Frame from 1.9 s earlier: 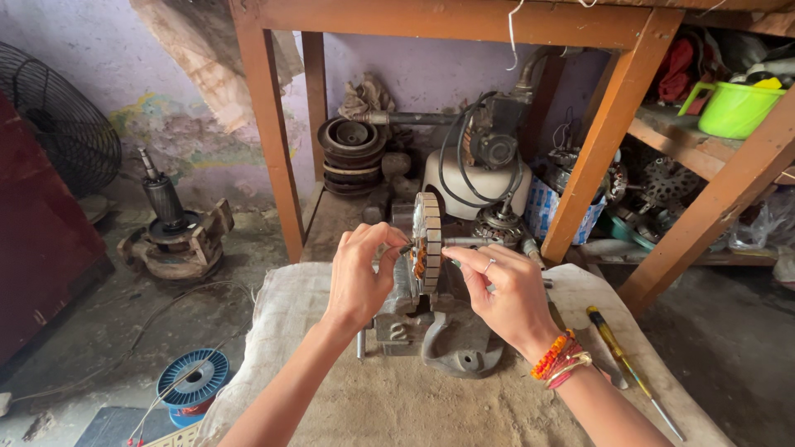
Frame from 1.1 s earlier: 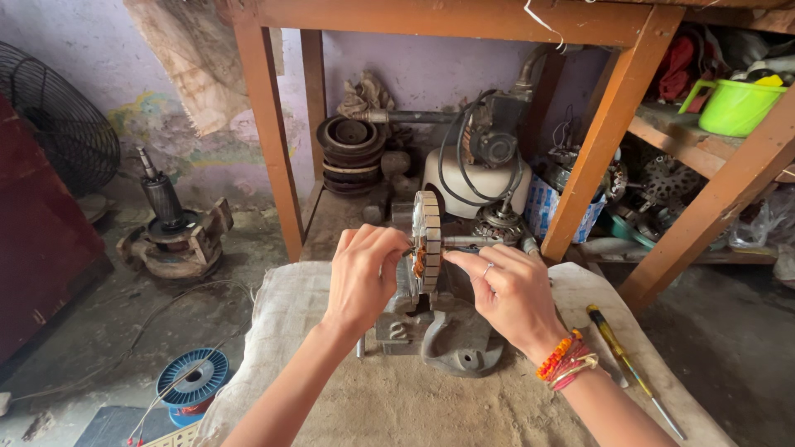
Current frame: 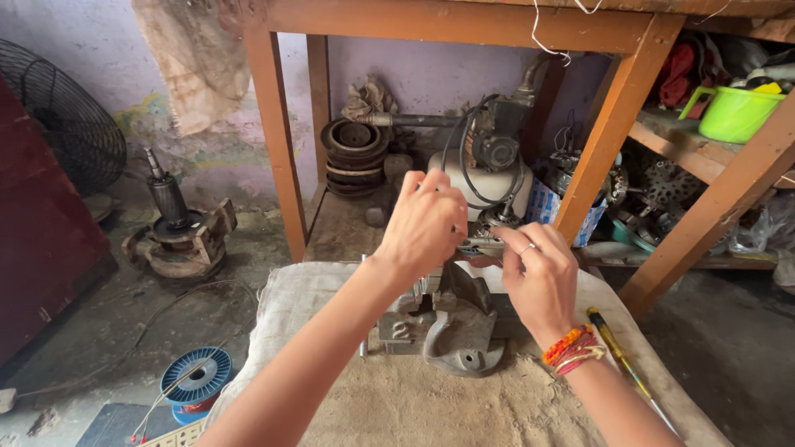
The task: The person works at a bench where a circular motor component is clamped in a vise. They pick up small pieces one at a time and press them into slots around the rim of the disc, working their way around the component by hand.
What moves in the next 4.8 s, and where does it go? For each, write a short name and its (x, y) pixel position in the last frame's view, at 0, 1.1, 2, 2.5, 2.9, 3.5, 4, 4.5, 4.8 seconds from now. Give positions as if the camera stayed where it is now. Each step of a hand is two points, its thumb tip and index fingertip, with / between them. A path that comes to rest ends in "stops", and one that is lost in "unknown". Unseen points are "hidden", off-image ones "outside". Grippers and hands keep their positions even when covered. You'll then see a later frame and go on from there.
thin copper wire: (478, 232) (437, 225) (431, 229) (428, 241) (449, 246) (453, 251) (455, 250) (473, 252) (489, 243)
left hand: (453, 240)/(454, 243) (425, 226)/(424, 220) (414, 220)/(412, 225) (399, 249)/(401, 240) (411, 242)/(412, 236) (412, 256)/(423, 243) (406, 259)/(413, 226) (418, 261)/(417, 221) (458, 255)/(461, 231)
right hand: (511, 239)/(494, 225) (471, 274)/(451, 233) (464, 271)/(448, 236) (465, 259)/(449, 242) (484, 246)/(474, 239) (492, 249)/(482, 249) (493, 250)/(486, 248) (517, 257)/(509, 255) (525, 237)/(516, 237)

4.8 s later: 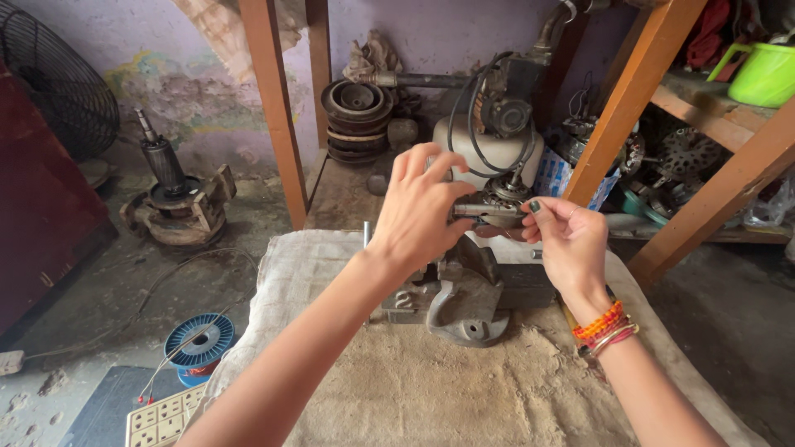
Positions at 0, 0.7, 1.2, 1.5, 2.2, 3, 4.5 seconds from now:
thin copper wire: (497, 212) (462, 199) (457, 197) (447, 197) (431, 209) (445, 227) (485, 206)
left hand: (464, 224)/(468, 199) (466, 190)/(467, 179) (457, 189)/(463, 176) (434, 196)/(440, 183) (402, 211)/(405, 208) (414, 228)/(416, 223) (460, 205)/(467, 202)
right hand: (534, 207)/(524, 207) (459, 215)/(462, 218) (457, 212)/(459, 203) (457, 211)/(455, 208) (459, 222)/(456, 207) (477, 235)/(470, 223) (506, 218)/(504, 200)

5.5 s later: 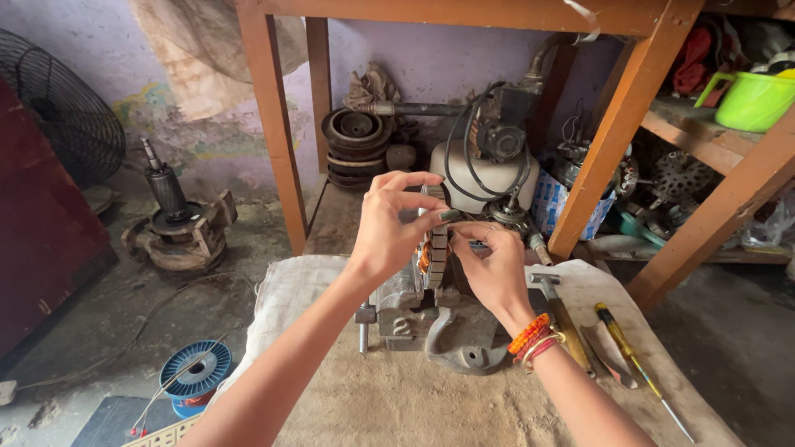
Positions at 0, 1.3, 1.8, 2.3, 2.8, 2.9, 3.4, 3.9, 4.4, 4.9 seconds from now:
thin copper wire: (448, 220) (441, 243) (468, 235) (471, 223) (456, 215) (448, 217) (433, 220) (435, 237) (435, 243) (454, 242)
left hand: (437, 218)/(444, 206) (407, 245)/(414, 237) (429, 247)/(424, 216) (457, 225)/(466, 218) (448, 208)/(453, 196) (437, 214)/(440, 201) (407, 213)/(409, 204) (406, 243)/(412, 232) (408, 244)/(412, 236) (409, 251)/(418, 237)
right hand: (458, 236)/(453, 230) (470, 247)/(464, 239) (499, 241)/(494, 234) (471, 247)/(476, 210) (456, 236)/(456, 229) (456, 237)/(455, 226) (457, 236)/(454, 225) (464, 251)/(454, 238) (461, 254)/(454, 245) (485, 248)/(477, 242)

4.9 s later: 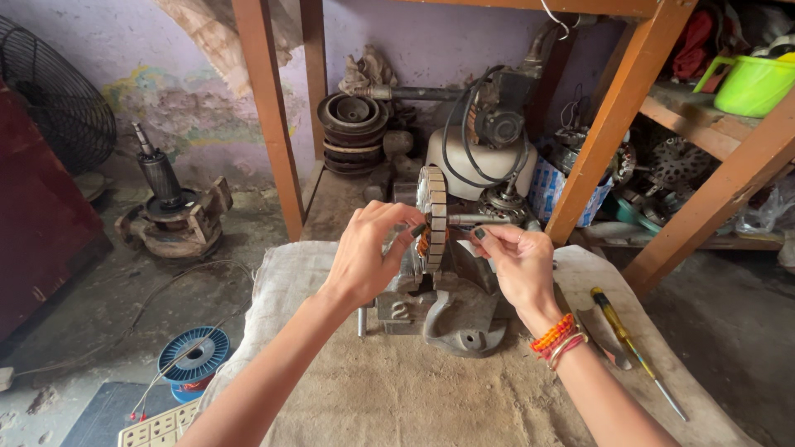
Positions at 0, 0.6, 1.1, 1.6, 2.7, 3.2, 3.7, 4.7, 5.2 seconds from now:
thin copper wire: (452, 227) (475, 216) (465, 210) (452, 202) (432, 223) (446, 226) (473, 215) (469, 209) (459, 212)
left hand: (408, 236)/(417, 222) (452, 231)/(452, 197) (459, 206)/(466, 197) (443, 196)/(452, 184) (403, 225)/(412, 215) (400, 239)/(412, 221) (460, 241)/(462, 211) (459, 205)/(467, 203) (453, 206)/(462, 196)
right hand: (482, 234)/(475, 228) (499, 219)/(493, 213) (462, 224)/(449, 206) (451, 222)/(454, 213) (452, 238)/(446, 227) (477, 234)/(472, 226) (490, 220)/(485, 215) (453, 218)/(456, 213) (455, 220)/(456, 213)

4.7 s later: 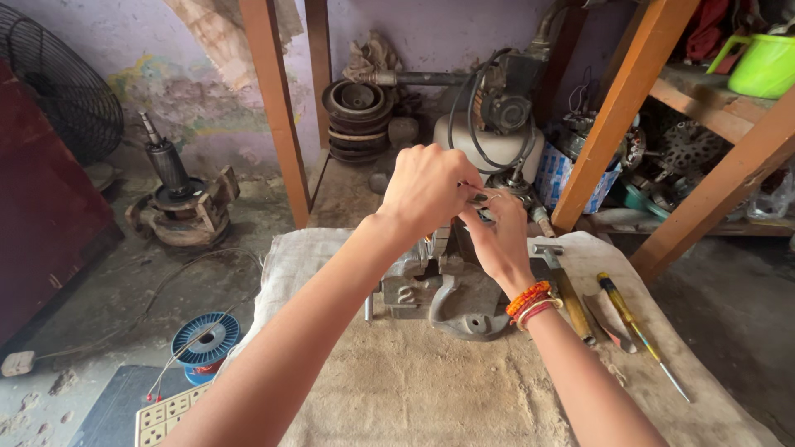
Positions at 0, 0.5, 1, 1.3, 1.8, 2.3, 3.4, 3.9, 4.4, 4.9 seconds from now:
thin copper wire: (475, 195) (464, 198) (450, 189) (442, 191) (434, 203) (453, 210) (473, 197) (451, 189) (437, 196) (438, 211)
left hand: (464, 191)/(472, 188) (458, 191)/(467, 182) (437, 184)/(445, 172) (421, 184)/(427, 171) (404, 212)/(412, 201) (411, 219)/(420, 205) (461, 190)/(474, 186) (434, 187)/(447, 170) (408, 191)/(417, 181) (406, 219)/(418, 208)
right hand: (458, 204)/(461, 199) (461, 207)/(462, 199) (456, 203)/(460, 200) (455, 201)/(459, 198) (463, 235)/(462, 196) (484, 217)/(481, 209) (457, 213)/(458, 210) (461, 212)/(460, 199) (458, 215)/(459, 198) (462, 225)/(453, 214)

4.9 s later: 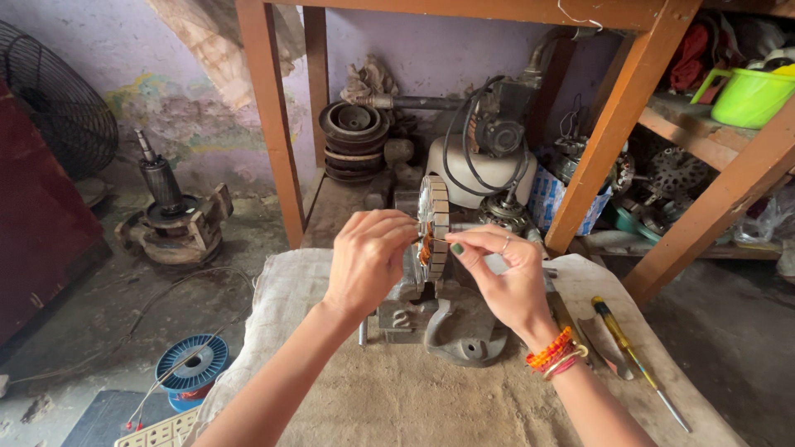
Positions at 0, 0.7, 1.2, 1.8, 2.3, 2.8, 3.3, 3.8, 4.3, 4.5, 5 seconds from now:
thin copper wire: (434, 233) (466, 229) (470, 215) (448, 209) (435, 212) (435, 228) (451, 235) (478, 224) (471, 216) (464, 215) (447, 211)
left hand: (401, 241)/(414, 230) (419, 241)/(423, 205) (459, 214)/(460, 219) (432, 206)/(443, 194) (407, 209)/(413, 195) (401, 240)/(412, 229) (407, 249)/(418, 236) (462, 247)/(464, 212) (463, 214)/(469, 204) (456, 210)/(467, 200) (427, 210)/(437, 199)
right hand: (457, 248)/(448, 236) (498, 233)/(495, 225) (466, 245)/(481, 202) (460, 233)/(457, 221) (455, 233)/(456, 216) (463, 239)/(456, 228) (484, 244)/(479, 236) (501, 229)/(495, 223) (455, 229)/(456, 216) stops

